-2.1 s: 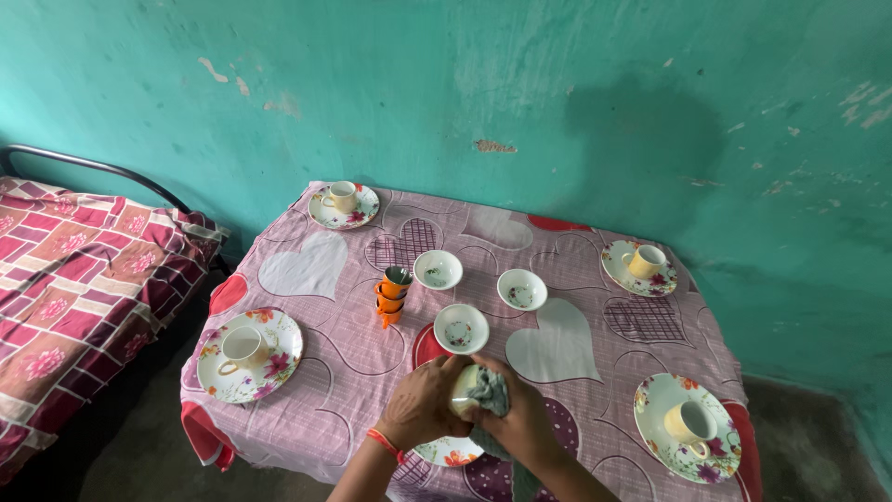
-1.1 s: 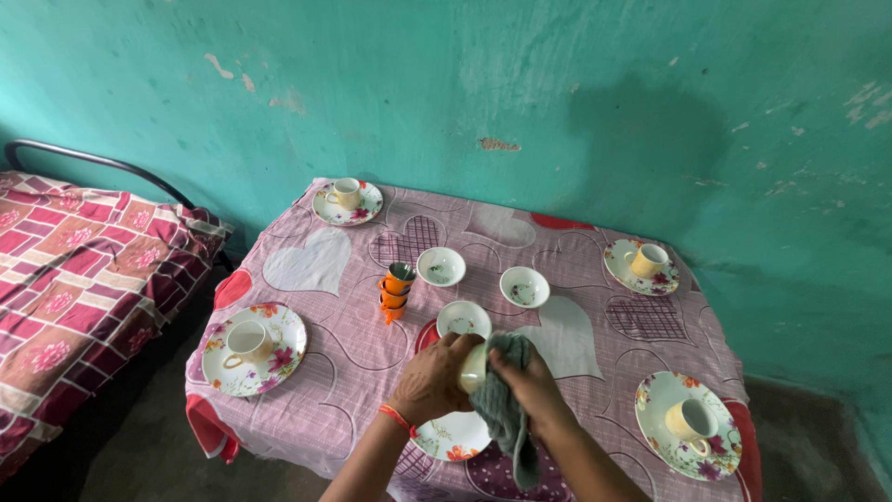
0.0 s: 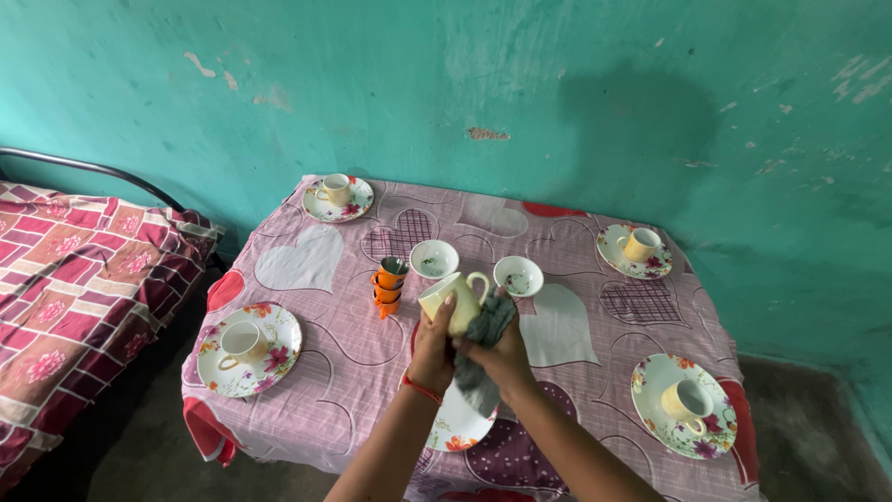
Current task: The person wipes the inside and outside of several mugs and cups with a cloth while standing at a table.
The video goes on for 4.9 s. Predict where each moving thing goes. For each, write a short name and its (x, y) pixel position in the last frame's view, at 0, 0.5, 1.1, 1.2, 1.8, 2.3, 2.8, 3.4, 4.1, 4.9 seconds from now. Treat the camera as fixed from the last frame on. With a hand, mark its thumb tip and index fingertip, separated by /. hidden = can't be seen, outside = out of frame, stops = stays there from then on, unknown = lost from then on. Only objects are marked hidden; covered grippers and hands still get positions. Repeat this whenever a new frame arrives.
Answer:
pale yellow ceramic mug: (449, 303) (450, 306) (461, 311) (468, 312) (475, 330) (480, 316) (481, 327) (459, 356) (450, 381) (446, 383)
grey-green cloth: (482, 349) (508, 336) (493, 332) (498, 347) (494, 341) (502, 344) (501, 345) (518, 383) (495, 415) (506, 418)
left hand: (448, 297)/(454, 286) (473, 326)/(435, 284) (461, 336)/(461, 282) (467, 333)/(474, 284) (478, 360)/(482, 302) (483, 341)/(485, 285) (479, 355)/(488, 299) (475, 381)/(448, 338) (459, 408)/(439, 356) (444, 414)/(427, 349)
right hand: (458, 341)/(494, 295) (494, 317)/(515, 283) (466, 335)/(474, 300) (486, 306)/(485, 294) (495, 349)/(490, 326) (497, 342)/(492, 323) (493, 341)/(489, 324) (506, 367)/(494, 362) (488, 395)/(479, 392) (506, 392)/(495, 394)

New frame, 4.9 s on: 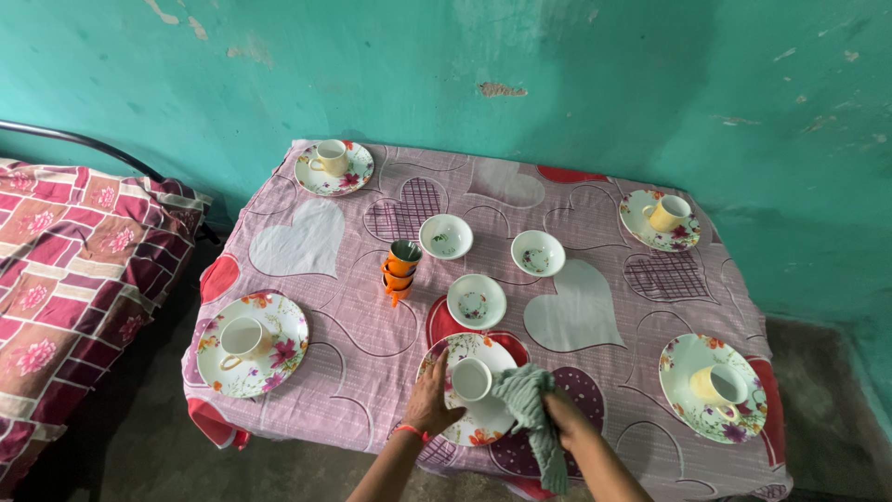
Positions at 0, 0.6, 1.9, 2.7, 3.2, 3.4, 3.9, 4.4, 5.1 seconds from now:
grey-green cloth: (530, 409) (537, 375) (502, 325) (529, 296) (532, 289) (557, 301) (535, 293) (534, 298) (552, 333)
orange steel cup: (403, 258) (397, 258) (496, 280) (504, 280) (507, 276) (519, 282) (502, 271) (505, 277) (525, 293)
left hand: (467, 410)/(444, 343) (397, 282)/(376, 251) (479, 310)/(467, 270) (514, 286)/(504, 264) (518, 290)/(509, 259) (522, 294)/(514, 257) (511, 277)/(501, 252) (512, 287)/(498, 260) (520, 311)/(518, 280)
right hand: (530, 382)/(518, 383) (546, 355)/(539, 344) (510, 336)/(506, 294) (530, 327)/(540, 279) (541, 309)/(542, 274) (553, 294)/(551, 268) (541, 326)/(538, 287) (525, 334)/(542, 284) (550, 307)/(545, 291)

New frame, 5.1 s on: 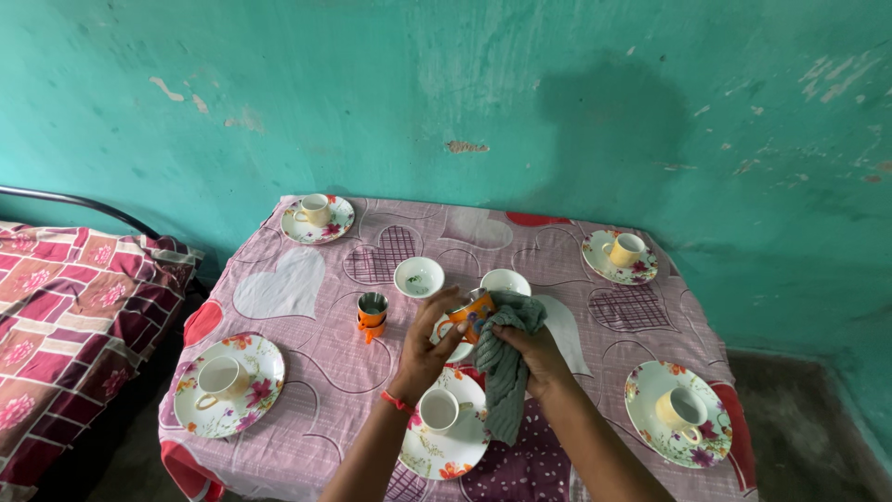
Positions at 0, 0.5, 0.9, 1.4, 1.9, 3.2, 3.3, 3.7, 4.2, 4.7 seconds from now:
grey-green cloth: (505, 351) (482, 328) (509, 358) (488, 332) (491, 345) (522, 401) (520, 360) (528, 359) (548, 344) (537, 379)
orange steel cup: (474, 311) (460, 317) (480, 319) (469, 318) (468, 312) (485, 328) (481, 322) (484, 335) (490, 358) (476, 368)
left hand: (468, 326)/(466, 299) (465, 325)/(461, 294) (473, 342)/(478, 332) (465, 322)/(475, 324) (449, 311)/(469, 320) (473, 346)/(466, 325) (458, 332)/(471, 310) (469, 338)/(478, 346) (492, 400)/(486, 364) (505, 409)/(484, 334)
right hand: (500, 326)/(498, 313) (482, 354)/(487, 310) (506, 337)/(499, 319) (477, 362)/(484, 308) (482, 361)/(480, 324) (520, 342)/(517, 327) (518, 347)/(522, 323) (524, 355)/(524, 322) (541, 365)/(540, 323) (522, 391)/(536, 357)

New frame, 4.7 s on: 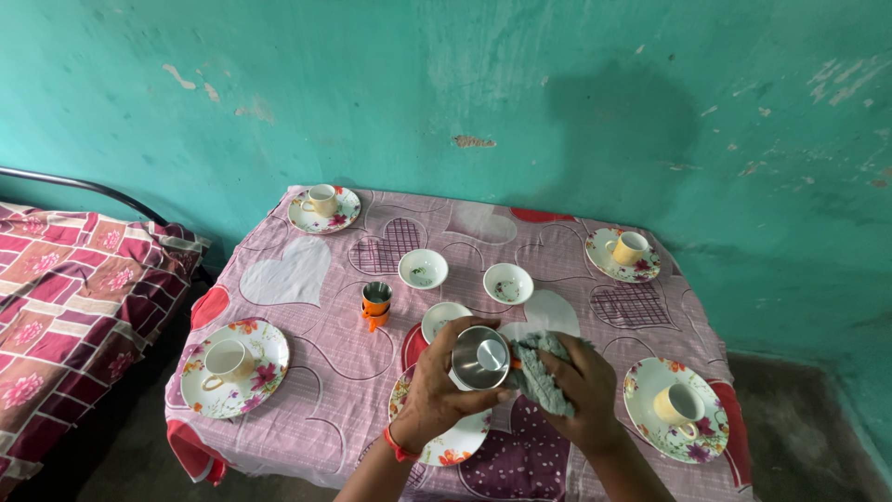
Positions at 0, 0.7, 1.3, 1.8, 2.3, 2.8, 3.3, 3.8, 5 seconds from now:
grey-green cloth: (541, 371) (529, 374) (535, 393) (522, 370) (526, 388) (521, 378) (525, 386) (520, 370) (508, 361)
orange steel cup: (481, 358) (475, 353) (480, 351) (475, 349) (487, 363) (484, 355) (484, 368) (484, 357) (467, 323)
left hand: (509, 399)/(490, 326) (505, 389)/(481, 327) (503, 388)/(492, 323) (486, 348)/(482, 324) (495, 399)/(496, 329) (477, 344)/(479, 334) (490, 404)/(490, 335) (479, 345)/(478, 340) (480, 336)/(470, 306)
right hand: (526, 383)/(540, 349) (522, 395)/(529, 351) (540, 383)/(527, 347) (519, 377)/(517, 347) (519, 389)/(512, 367) (524, 362)/(522, 336) (515, 392)/(507, 366) (525, 355)/(526, 331) (516, 333)/(511, 315)

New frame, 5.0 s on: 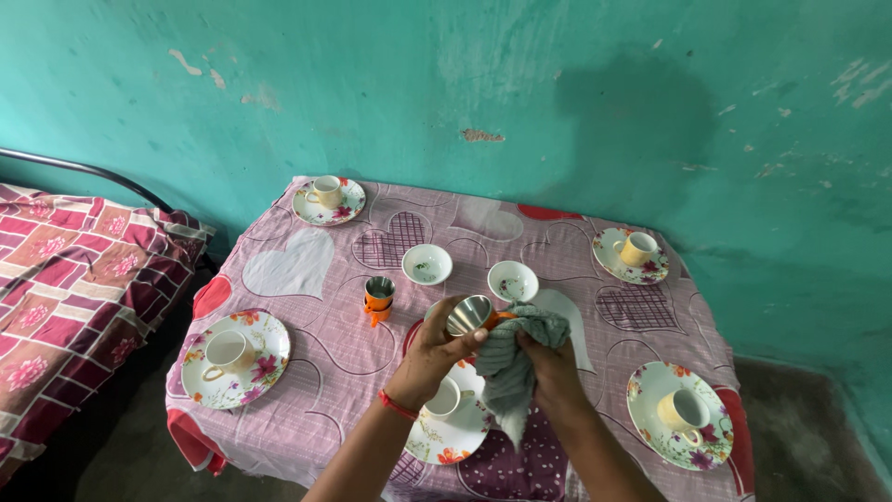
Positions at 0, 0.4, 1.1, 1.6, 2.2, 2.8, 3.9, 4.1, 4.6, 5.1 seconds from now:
grey-green cloth: (511, 360) (511, 346) (509, 344) (521, 311) (500, 360) (501, 364) (523, 376) (520, 365) (517, 375) (502, 377)
orange steel cup: (471, 321) (465, 333) (468, 332) (451, 295) (478, 331) (468, 324) (489, 329) (483, 326) (486, 331) (476, 343)
left hand: (484, 335)/(474, 303) (476, 339)/(469, 310) (478, 363)/(466, 300) (470, 313)/(444, 276) (476, 360)/(488, 304) (484, 350)/(478, 301) (499, 344)/(480, 307) (476, 327)/(457, 293) (485, 351)/(479, 309) (462, 315)/(477, 324)
right hand: (520, 332)/(516, 314) (504, 351)/(501, 321) (499, 354)/(494, 329) (513, 328)/(525, 293) (496, 372)/(492, 331) (493, 376)/(491, 336) (520, 340)/(510, 333) (514, 348)/(516, 324) (512, 349)/(511, 335) (500, 391)/(497, 357)

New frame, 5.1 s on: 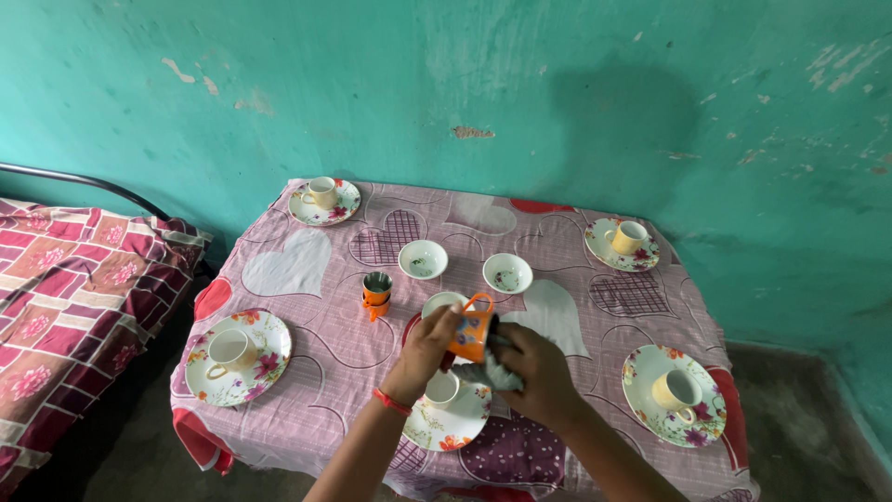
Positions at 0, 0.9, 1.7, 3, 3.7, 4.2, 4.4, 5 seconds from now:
grey-green cloth: (498, 367) (515, 372) (526, 373) (529, 365) (523, 381) (512, 361) (514, 371) (511, 360)
orange steel cup: (471, 335) (484, 324) (498, 333) (494, 332) (497, 339) (478, 331) (483, 328) (480, 310)
left hand: (456, 307)/(471, 317) (478, 351)/(468, 299) (497, 355)/(500, 314) (493, 365)/(491, 304) (486, 369)/(494, 313) (487, 346)/(480, 308) (493, 348)/(483, 301) (480, 334)/(473, 276)
right hand: (496, 381)/(492, 347) (504, 354)/(503, 339) (520, 348)/(518, 333) (509, 364)/(514, 334) (512, 361)/(510, 344) (503, 370)/(504, 334) (497, 362)/(495, 340) (502, 333)/(502, 315)

